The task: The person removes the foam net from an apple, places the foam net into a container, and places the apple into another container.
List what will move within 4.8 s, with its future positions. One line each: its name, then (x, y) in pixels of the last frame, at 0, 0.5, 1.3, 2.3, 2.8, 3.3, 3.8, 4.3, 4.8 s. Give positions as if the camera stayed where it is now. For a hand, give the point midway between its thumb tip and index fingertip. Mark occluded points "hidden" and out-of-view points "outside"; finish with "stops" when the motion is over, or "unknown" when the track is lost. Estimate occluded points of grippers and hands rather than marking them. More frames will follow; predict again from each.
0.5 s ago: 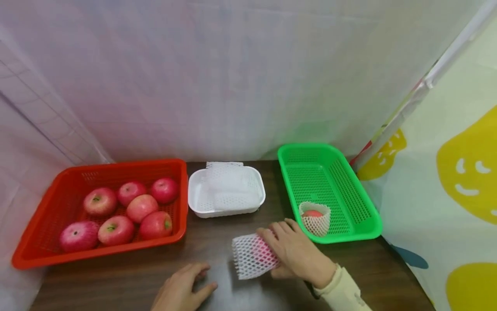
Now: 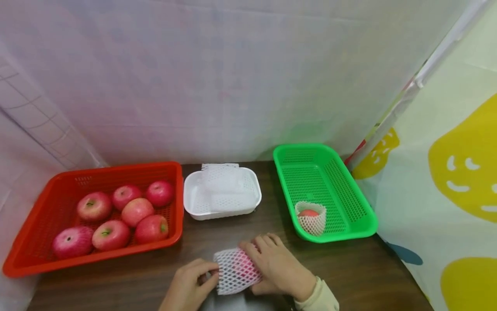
dark pink streaked apple: (246, 268) (232, 276) (210, 277) (187, 285) (188, 277) (138, 236) (106, 204) stops
white foam net: (235, 270) (225, 280) (226, 273) (217, 190) (215, 186) stops
left hand: (219, 271) (227, 278) (207, 272) (184, 283) (185, 276) (138, 236) (107, 207) (106, 219) (173, 276)
right hand: (244, 264) (232, 271) (246, 264) (226, 195) (242, 204) (254, 244) (254, 250) (253, 253) (250, 257)

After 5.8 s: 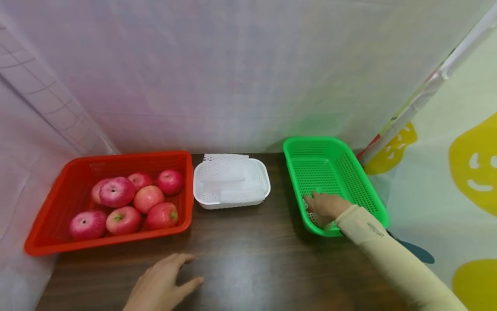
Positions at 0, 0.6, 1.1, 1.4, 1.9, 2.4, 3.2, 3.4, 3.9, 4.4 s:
smooth red apple: (315, 213) (319, 198) (273, 233) (255, 251) (248, 256) (240, 265) (223, 262) (211, 255) (201, 259) (206, 266)
white foam net: (313, 212) (316, 199) (269, 236) (250, 255) (244, 259) (235, 268) (227, 269) (230, 262) (262, 168) (251, 172)
left hand: (198, 270) (200, 269) (203, 270) (214, 275) (227, 257) (229, 262) (217, 262) (204, 252) (196, 254) (203, 261)
right hand: (308, 207) (311, 198) (269, 230) (252, 248) (245, 253) (234, 264) (243, 259) (250, 252) (274, 172) unknown

